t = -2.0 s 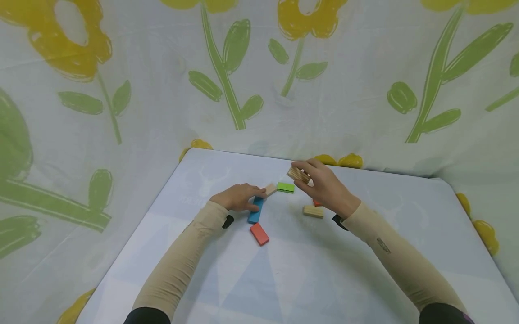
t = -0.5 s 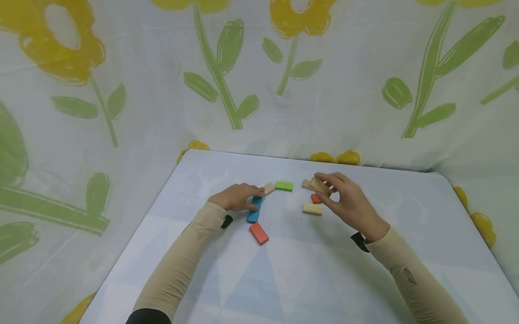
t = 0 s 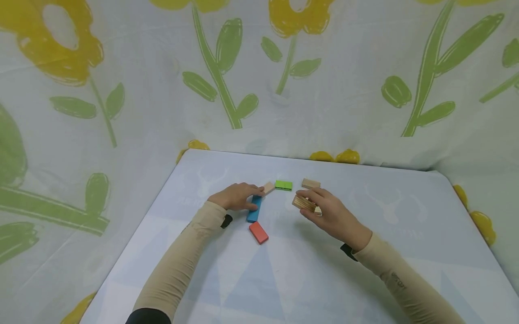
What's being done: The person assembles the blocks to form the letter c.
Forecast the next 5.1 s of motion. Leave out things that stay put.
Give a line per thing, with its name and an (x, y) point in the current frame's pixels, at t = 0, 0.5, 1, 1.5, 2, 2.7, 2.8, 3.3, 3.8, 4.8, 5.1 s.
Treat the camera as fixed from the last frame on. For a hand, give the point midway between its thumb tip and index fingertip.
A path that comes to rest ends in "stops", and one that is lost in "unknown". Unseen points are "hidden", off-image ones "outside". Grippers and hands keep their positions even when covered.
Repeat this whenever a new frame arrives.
striped wooden block: (303, 203) (292, 220) (288, 234) (282, 238) (280, 240) stops
right hand: (298, 205) (285, 223) (281, 237) (276, 241) (275, 243) (272, 245) (272, 245) (272, 246) (284, 228) (305, 211) (308, 211)

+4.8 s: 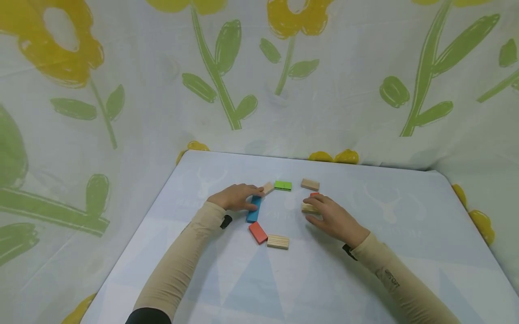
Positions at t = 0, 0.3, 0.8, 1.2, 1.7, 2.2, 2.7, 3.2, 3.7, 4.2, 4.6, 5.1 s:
light wooden block: (310, 208) (310, 208) (310, 207) (309, 207) (309, 210) (312, 213) (312, 216) (308, 217) (303, 216) (301, 226) (301, 236) (301, 238)
right hand: (305, 211) (307, 211) (307, 211) (306, 210) (306, 212) (310, 215) (309, 218) (305, 219) (300, 220) (298, 231) (298, 239) (297, 243)

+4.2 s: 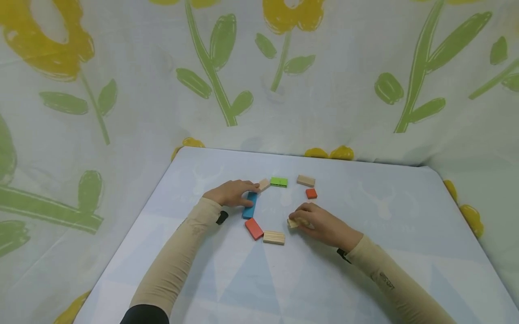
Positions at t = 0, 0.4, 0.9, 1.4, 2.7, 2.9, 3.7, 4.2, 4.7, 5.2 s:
light wooden block: (297, 222) (296, 231) stops
right hand: (294, 227) (294, 234) (293, 238) (291, 239) (301, 200) (304, 193) (303, 178) stops

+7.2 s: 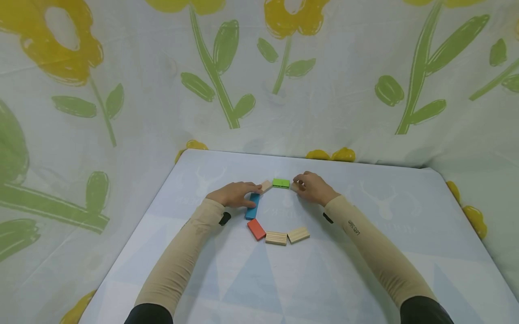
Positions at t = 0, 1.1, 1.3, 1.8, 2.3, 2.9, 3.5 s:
small red square block: (313, 195) (313, 195) (313, 195) (313, 194) (315, 194) (319, 197) (313, 209)
right hand: (294, 187) (298, 186) (303, 185) (308, 195) (312, 196) (317, 200) (311, 212)

